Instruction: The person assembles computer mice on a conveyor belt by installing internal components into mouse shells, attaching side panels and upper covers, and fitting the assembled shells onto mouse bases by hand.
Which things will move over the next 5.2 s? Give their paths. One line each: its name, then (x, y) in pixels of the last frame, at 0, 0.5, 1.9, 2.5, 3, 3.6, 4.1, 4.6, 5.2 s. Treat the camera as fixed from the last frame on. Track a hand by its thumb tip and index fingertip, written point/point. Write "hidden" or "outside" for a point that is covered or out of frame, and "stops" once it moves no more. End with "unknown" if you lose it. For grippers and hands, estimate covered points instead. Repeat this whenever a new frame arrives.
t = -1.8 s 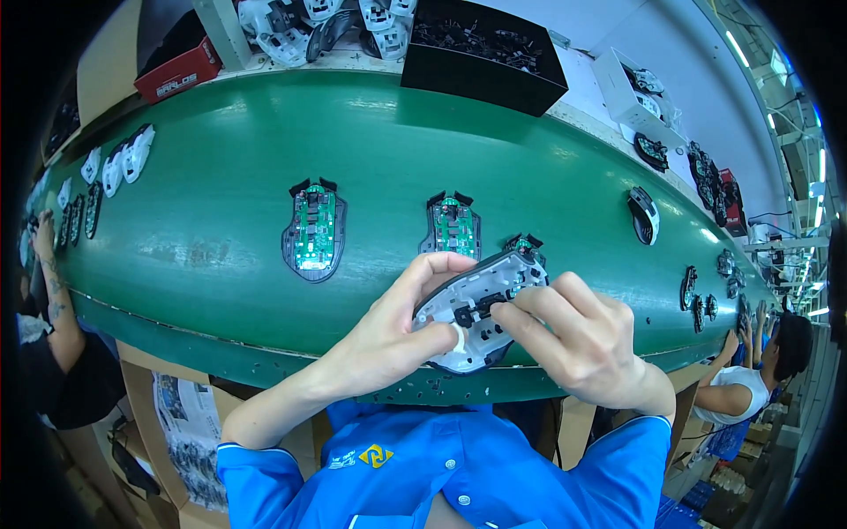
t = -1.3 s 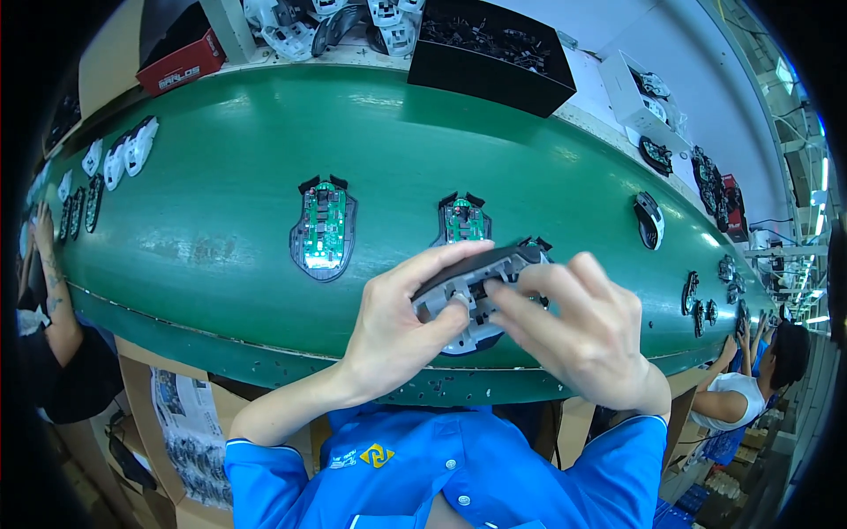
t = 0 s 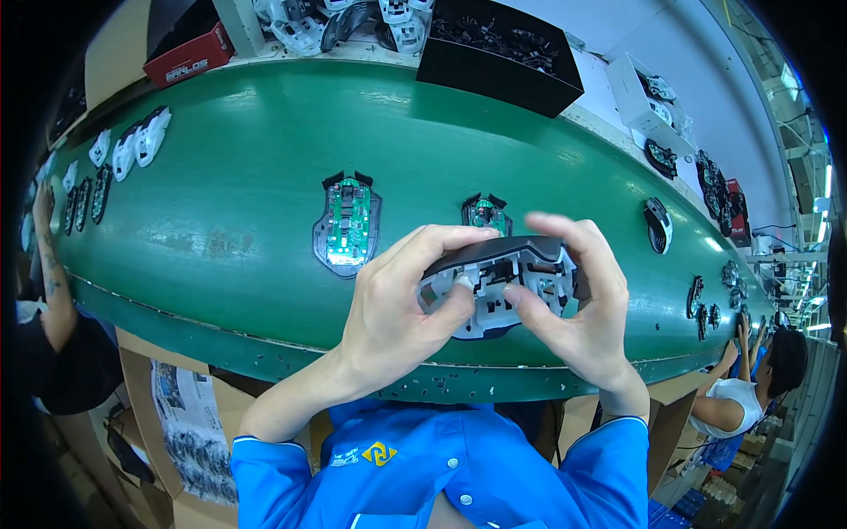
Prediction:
white and black mouse shell: (498, 284) (504, 260) (601, 205) stops
left hand: (458, 286)/(480, 234) (459, 276)/(463, 228) (277, 221)/(267, 183) (218, 273)/(215, 235) (145, 251)/(139, 219) (211, 239)/(210, 209) (157, 253)/(158, 231) (175, 236)/(178, 214) (214, 251)/(217, 227)
right hand: (513, 291)/(535, 215) (491, 283)/(571, 197) (716, 416)/(720, 422) (522, 273)/(531, 244) (539, 409)/(554, 394) (550, 433)/(561, 421) (587, 436)/(598, 434) (591, 393)/(604, 387) (566, 340)/(580, 323)

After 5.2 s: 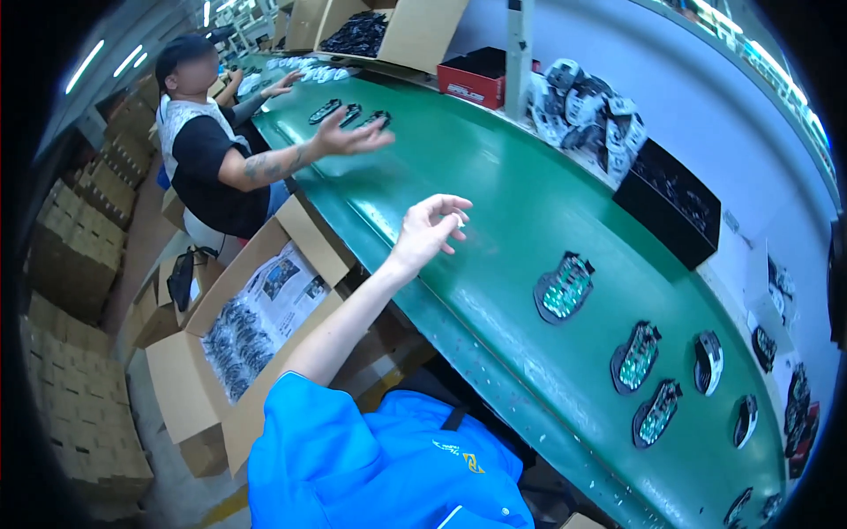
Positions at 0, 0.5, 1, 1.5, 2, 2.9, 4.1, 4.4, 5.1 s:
bunch of black side panels: hidden hidden hidden outside outside (709, 377) (380, 95) (380, 95) hidden
left hand: (459, 218)/(468, 207) (536, 243)/(537, 227) (518, 211)/(525, 195) (491, 190)/(499, 174) (501, 196)/(510, 180) (477, 198)/(486, 172) (377, 178)/(382, 164) (380, 184)/(388, 172) (634, 113)/(612, 94)
right hand: (605, 497)/(626, 489) outside outside outside outside (701, 350)/(728, 330) (391, 79)/(392, 72) (463, 108)/(460, 100) (616, 132)/(654, 124)

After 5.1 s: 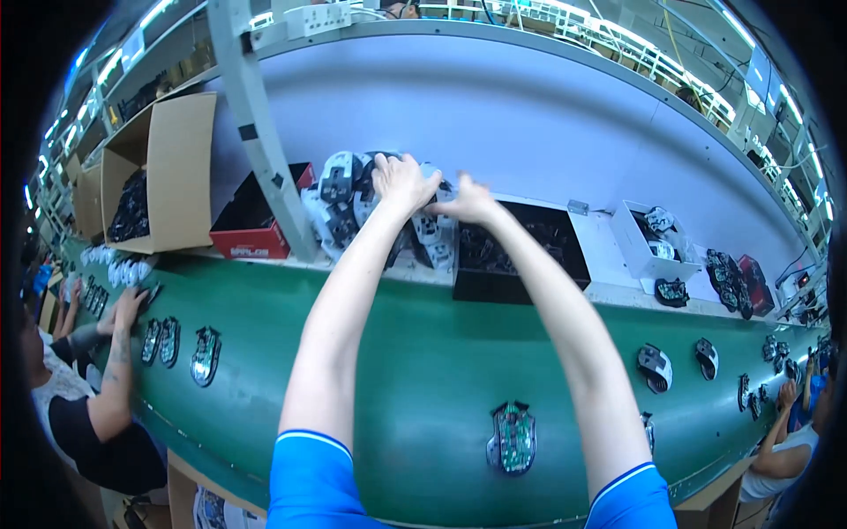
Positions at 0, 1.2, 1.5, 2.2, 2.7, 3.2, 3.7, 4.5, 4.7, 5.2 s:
white and black mouse shell: hidden (335, 397) (292, 413) (390, 393) (385, 407) (338, 420) (282, 443) (345, 421) (367, 424) (406, 436)
bunch of black side panels: hidden hidden hidden hidden outside outside (355, 391) (387, 395) (397, 395) (397, 395)
black side panel: hidden hidden hidden hidden hidden hidden hidden (409, 400) (427, 427) (439, 447)
left hand: (440, 178)/(406, 166) (305, 399)/(334, 364) (292, 412)/(317, 371) (379, 389)/(401, 360) (362, 404)/(393, 375) (304, 412)/(358, 392) (272, 453)/(292, 434) (362, 471)/(329, 393) (388, 488)/(340, 384) (419, 495)/(361, 394)
right hand: (430, 213)/(464, 171) (712, 392)/(743, 368) outside outside outside outside (378, 434)/(369, 425) (426, 416)/(418, 406) (431, 444)/(426, 437) (435, 472)/(439, 457)

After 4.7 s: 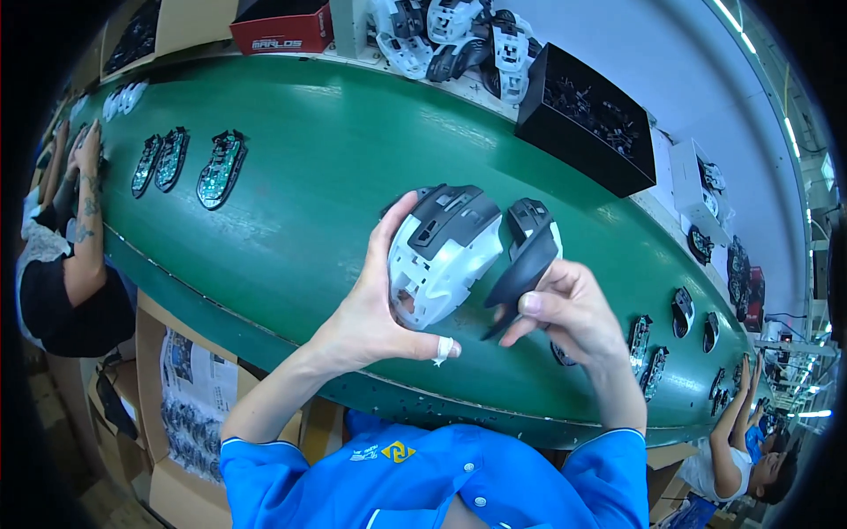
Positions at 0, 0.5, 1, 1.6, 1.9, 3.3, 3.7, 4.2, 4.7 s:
white and black mouse shell: (443, 254) (487, 285) (493, 317) (526, 373) (505, 352) (417, 233) (406, 230) (468, 294) (520, 421)
black side panel: (521, 276) (516, 305) (513, 345) (537, 398) (514, 378) (383, 244) (371, 227) (429, 263) (516, 357)
small black button insert: hidden hidden hidden hidden hidden hidden (608, 105) (578, 299) (516, 400)
left hand: (457, 346)/(411, 197) (482, 361)/(442, 214) (472, 381)/(445, 270) (482, 411)/(495, 316) (475, 400)/(485, 305) (347, 218)/(434, 245) (344, 207)/(425, 227) (404, 247)/(491, 275) (503, 392)/(516, 379)
right hand: (523, 298)/(513, 288) (505, 334)/(509, 317) (526, 343)/(552, 271) (550, 410)/(515, 273) (548, 383)/(501, 269) (597, 134)/(592, 119) (609, 113)/(606, 103) (597, 298)/(592, 267) (560, 412)/(551, 402)

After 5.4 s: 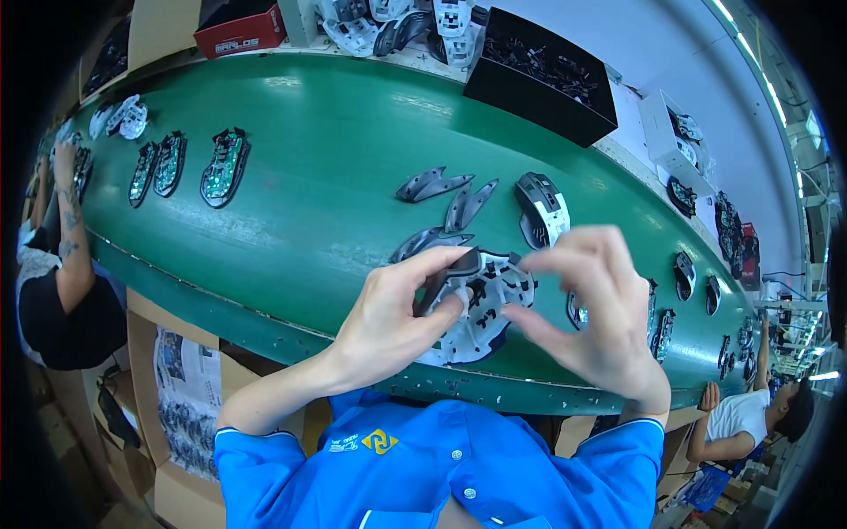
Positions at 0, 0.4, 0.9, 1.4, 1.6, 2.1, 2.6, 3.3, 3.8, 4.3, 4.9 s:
white and black mouse shell: (476, 304) (481, 292) (498, 311) (491, 311) (496, 313) (649, 219) (657, 228) stops
white and black mouse shell: (543, 209) (543, 209) (543, 209) (543, 209) (543, 209) (556, 214) (552, 183) (459, 251) (480, 283) (469, 287) (465, 297)
black side panel: (453, 268) (453, 264) (467, 285) (468, 284) (474, 286) hidden hidden hidden hidden hidden hidden
black side panel: (426, 241) (426, 241) (426, 241) (426, 241) (426, 241) (426, 241) (436, 253) (516, 294) (516, 320) (493, 339) (491, 353)
left hand: (461, 301)/(473, 257) (463, 284)/(470, 244) (472, 322)/(484, 250) (457, 324)/(464, 262) (463, 323)/(473, 261) (570, 253)/(565, 196) (531, 199)/(535, 147) (446, 303)/(439, 219) (458, 363)/(460, 208) (449, 366)/(441, 236) (437, 367)/(445, 241)
right hand: (517, 312)/(527, 256) (498, 312)/(538, 208) (492, 313)/(557, 235) (480, 319)/(540, 249) (482, 318)/(541, 254) (654, 241)/(664, 208) (469, 296)/(454, 261) (540, 292)/(541, 277) (538, 309)/(537, 289) (511, 329)/(546, 295) (508, 345)/(546, 311)

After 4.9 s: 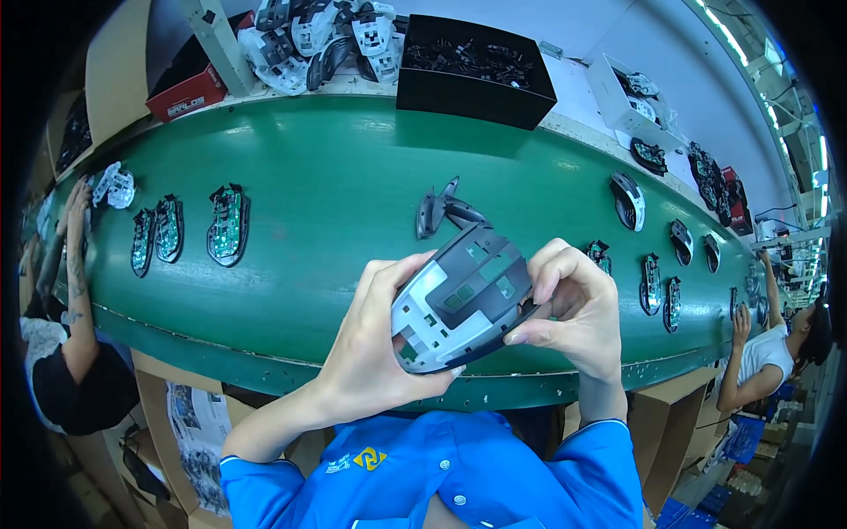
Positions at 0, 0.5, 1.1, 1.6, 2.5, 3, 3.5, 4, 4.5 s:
white and black mouse shell: (461, 299) (457, 313) (433, 323) (321, 243) (275, 229) (291, 219) (279, 227) (284, 257) (336, 311)
black side panel: (492, 341) (486, 354) (464, 359) (327, 271) (270, 242) (287, 230) (277, 236) (300, 236) (333, 278)
small black button insert: hidden hidden hidden hidden hidden (459, 55) (476, 45) (318, 284) (359, 302)
left hand: (449, 366)/(431, 253) (450, 381)/(439, 281) (441, 377)/(431, 292) (298, 243)/(374, 255) (241, 229)/(322, 233) (256, 216)/(337, 223) (248, 223)/(328, 228) (273, 236)/(359, 241) (348, 344)/(372, 268)
right hand: (507, 332)/(533, 295) (514, 359)/(465, 232) (465, 393)/(447, 248) (468, 97)/(463, 72) (460, 41)/(461, 34) (466, 48)/(466, 52) (490, 61)/(487, 53) (361, 285)/(340, 259) (427, 324)/(395, 292)

